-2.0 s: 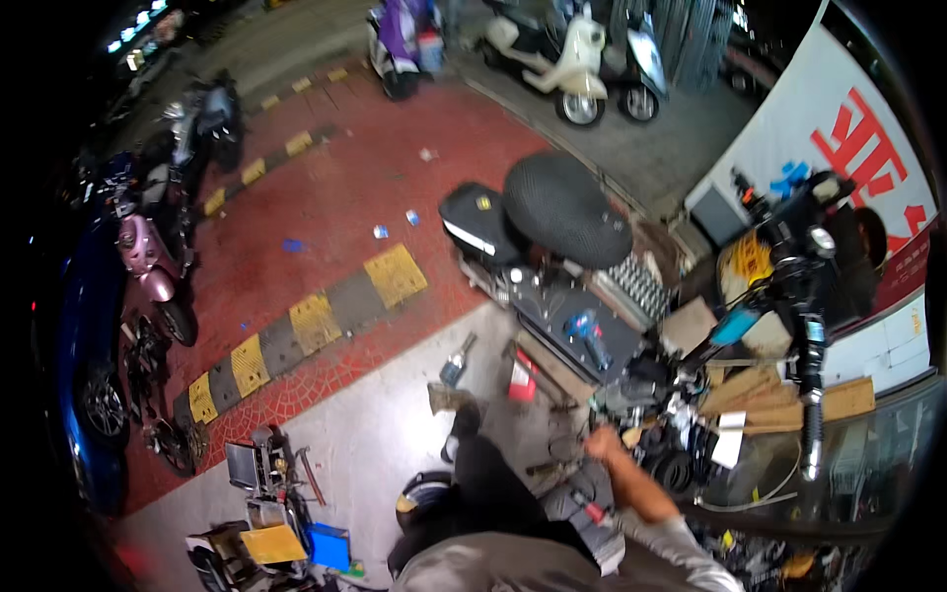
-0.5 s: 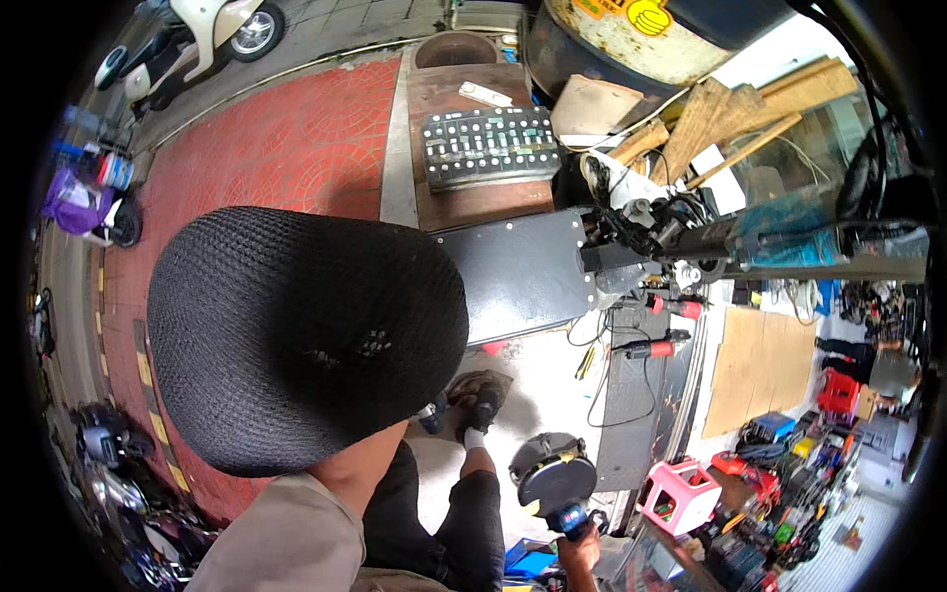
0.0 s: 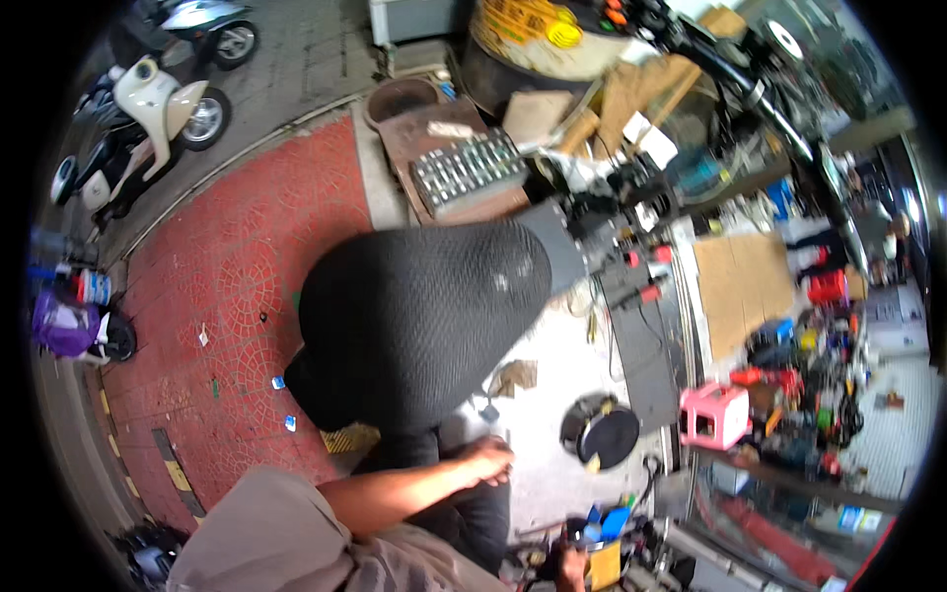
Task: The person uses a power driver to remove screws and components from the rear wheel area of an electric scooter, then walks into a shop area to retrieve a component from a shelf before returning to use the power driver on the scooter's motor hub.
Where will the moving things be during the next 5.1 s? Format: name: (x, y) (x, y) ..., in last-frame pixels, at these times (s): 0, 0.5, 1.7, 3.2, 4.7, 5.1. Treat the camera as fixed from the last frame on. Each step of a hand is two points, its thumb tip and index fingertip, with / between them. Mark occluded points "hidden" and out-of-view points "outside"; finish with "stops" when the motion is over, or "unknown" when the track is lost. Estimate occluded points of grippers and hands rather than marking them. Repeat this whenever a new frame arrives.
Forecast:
blue cordless impact driver: (571, 539) (409, 549) (245, 261) (350, 288) (348, 276) (359, 261)
long metal driver bit: hidden (361, 451) (267, 165) (378, 242) (389, 278) (379, 279)
left hand: (512, 452)/(512, 459) (368, 469)/(367, 471) (265, 174)/(266, 179) (373, 258)/(369, 266) (334, 268)/(352, 275) (335, 270)/(351, 275)
right hand: (556, 542)/(562, 536) (375, 539)/(386, 532) (229, 233)/(244, 239) (342, 271)/(349, 272) (325, 270)/(345, 271) (285, 292)/(306, 309)

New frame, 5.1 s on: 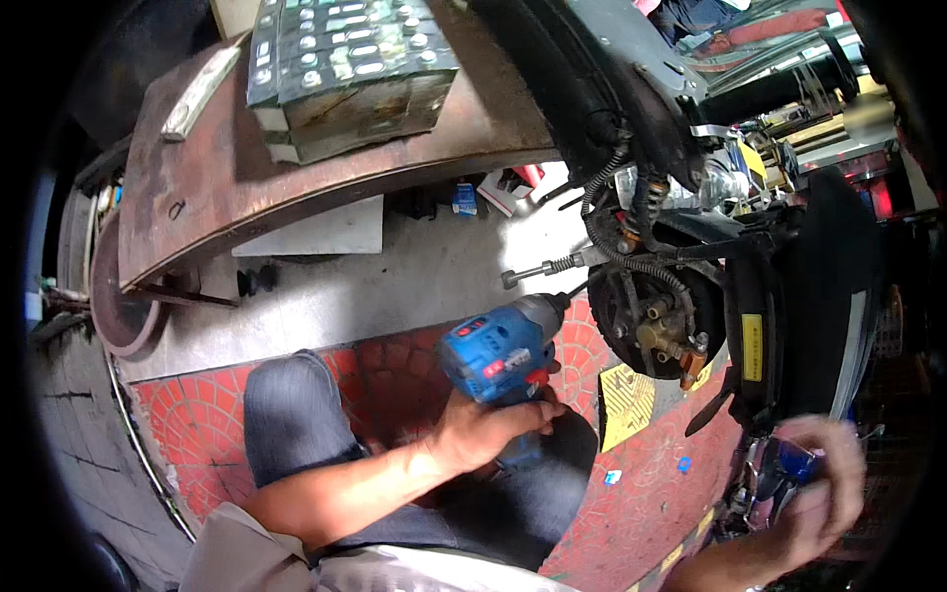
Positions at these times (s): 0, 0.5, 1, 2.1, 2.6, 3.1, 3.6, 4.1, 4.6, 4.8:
blue cordless impact driver: (500, 352) (569, 373) (564, 395) (571, 386) (568, 384) (565, 381) (537, 351) (480, 359) (467, 349) (466, 337)
long metal driver bit: (583, 286) (629, 311) (621, 336) hidden (628, 322) (626, 322) (610, 317) (602, 335) (607, 334) (607, 325)
short silver bolt: hidden hidden hidden hidden hidden hidden hidden (648, 326) (696, 322) (696, 313)
left hand: (547, 412)/(551, 369) (568, 398)/(568, 364) (555, 402)/(560, 364) (541, 374)/(552, 332) (565, 402)/(559, 377) (565, 406)/(570, 370) (557, 391)/(558, 361) (508, 416)/(528, 393) (488, 419)/(527, 397) (484, 410)/(523, 389)

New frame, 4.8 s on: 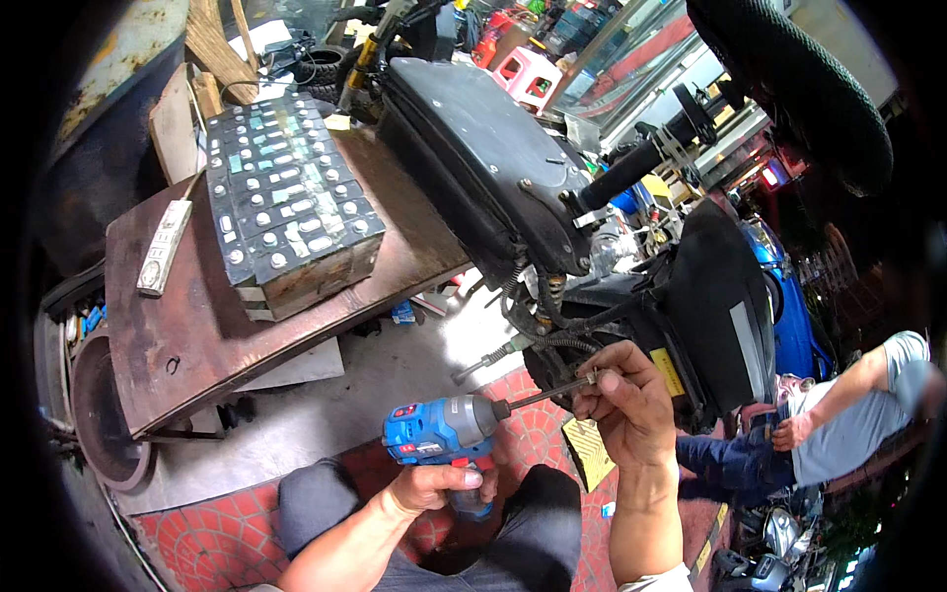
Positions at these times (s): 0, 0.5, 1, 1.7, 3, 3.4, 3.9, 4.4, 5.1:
blue cordless impact driver: (441, 432) (388, 415) (325, 411) (514, 459) (544, 473) (543, 469) (543, 469) (547, 466) (539, 466)
long metal driver bit: (545, 395) (483, 361) (377, 317) (570, 410) (587, 413) stops
short silver bolt: (593, 377) (532, 330) (463, 285) (403, 245) stops
left hand: (471, 481)/(496, 459) (421, 463)/(450, 434) (368, 445)/(393, 412) (531, 475)/(528, 455) (539, 475)/(531, 451) (529, 464)/(522, 443) stops
right hand: (606, 375)/(599, 365) (549, 320)/(545, 317) (408, 253)/(428, 229) (785, 405)/(790, 384) (793, 293)/(787, 274) (788, 293)/(783, 277) (791, 297)/(786, 278) (789, 297)/(781, 283) (588, 429)/(559, 418)

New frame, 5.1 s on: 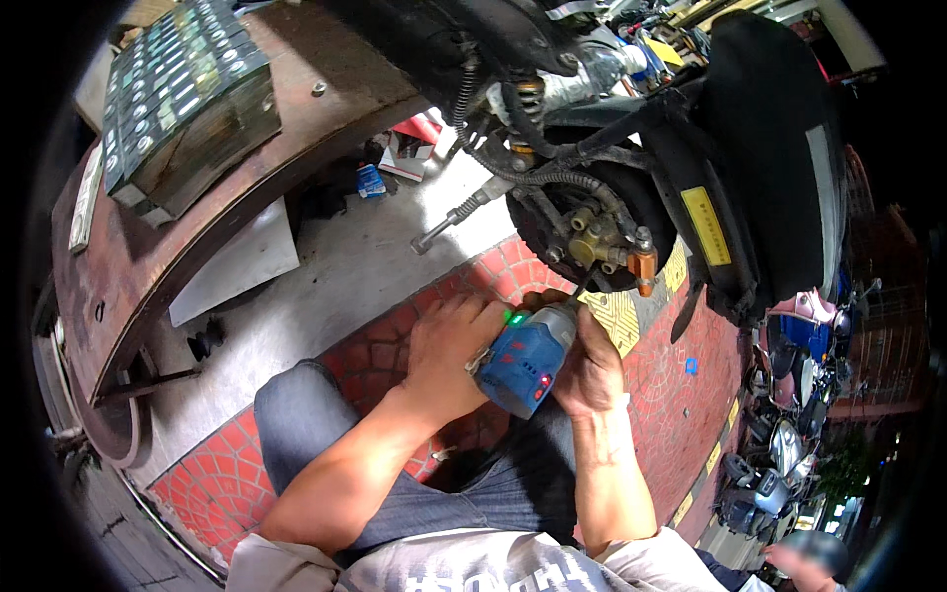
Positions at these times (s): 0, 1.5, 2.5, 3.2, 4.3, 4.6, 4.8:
left hand: (513, 362)/(505, 327) (529, 366)/(508, 345) (525, 368)/(509, 337) (526, 366)/(510, 336) (524, 362)/(512, 335) stops
right hand: (591, 307)/(552, 293) (837, 189)/(828, 178) (838, 201)/(829, 188) (838, 197)/(829, 183) (874, 205)/(872, 180) (635, 257)/(649, 206) (613, 232)/(620, 198)

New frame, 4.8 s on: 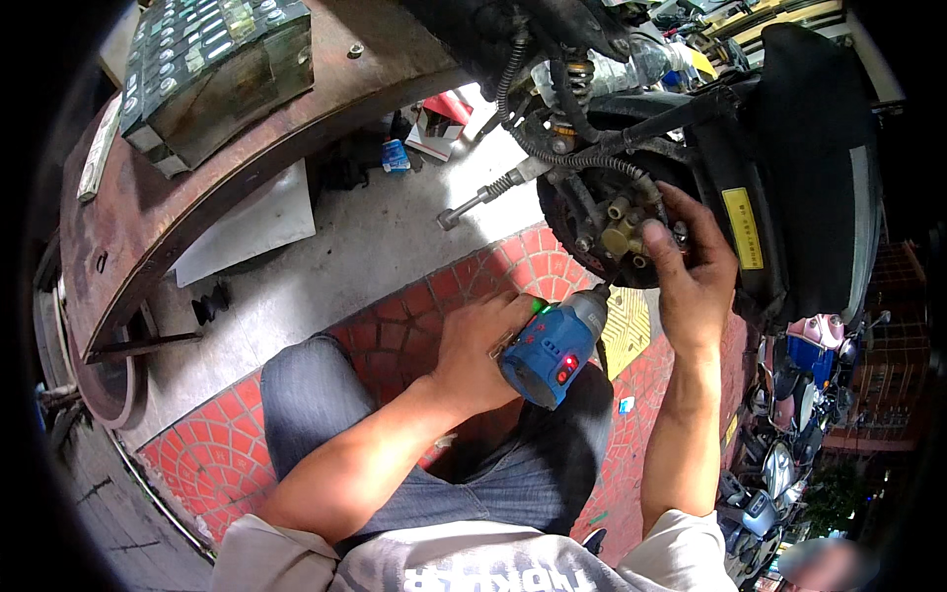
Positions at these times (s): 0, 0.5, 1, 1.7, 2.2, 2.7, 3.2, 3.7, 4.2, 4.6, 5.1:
blue cordless impact driver: (553, 348) (556, 356) (551, 356) (560, 354) (557, 352) (552, 357) (555, 359) (557, 364) (532, 347) (490, 321) (499, 322)
long metal driver bit: (611, 275) (615, 278) (612, 278) (614, 280) (614, 274) (612, 277) (617, 273) (616, 277) (598, 272) (562, 255) (572, 241)
left hand: (551, 356)/(543, 323) (554, 364)/(544, 323) (551, 364)/(542, 330) (557, 360)/(552, 323) (553, 357)/(545, 333) (562, 366)/(561, 348) (563, 369)/(555, 352) (567, 373)/(561, 350) (560, 352)/(561, 333) (466, 349)/(465, 315) (582, 266)/(558, 266)
right hand: (651, 226)/(659, 193) (641, 217)/(660, 209) (647, 220)/(658, 217) (653, 225)/(664, 211) (651, 230)/(659, 210) (658, 241)/(659, 214) (659, 239)/(663, 213) (656, 240)/(664, 213) (647, 240)/(653, 203) (622, 356)/(629, 324) (486, 351)/(516, 320)

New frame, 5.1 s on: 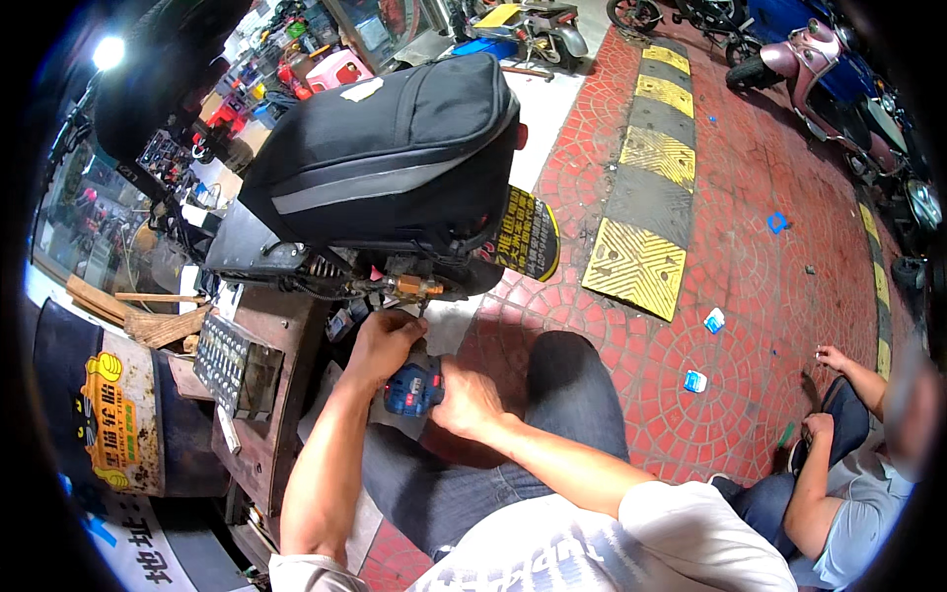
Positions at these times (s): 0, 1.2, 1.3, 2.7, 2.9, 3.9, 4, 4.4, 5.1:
blue cordless impact driver: (414, 385) (412, 373) (413, 373) (418, 365) (420, 366) (429, 383) (421, 380) (399, 418) (390, 433)
long metal driver bit: (422, 311) (425, 306) (426, 306) (429, 304) hidden hidden hidden (389, 346) (344, 383)
left hand: (424, 324)/(423, 332) (437, 271)/(429, 270) (437, 271)/(429, 270) (419, 308)/(425, 316) (431, 298)/(436, 315) (430, 313)/(434, 331) (425, 315)/(429, 333) (387, 349)/(398, 362) (317, 375)/(336, 378)
right hand: (435, 402)/(445, 372) (450, 388)/(451, 374) (449, 388)/(450, 374) (436, 395)/(457, 339) (440, 392)/(456, 345) (463, 387)/(465, 355) (455, 393)/(458, 360) (419, 435)/(424, 389) (370, 459)/(371, 421)

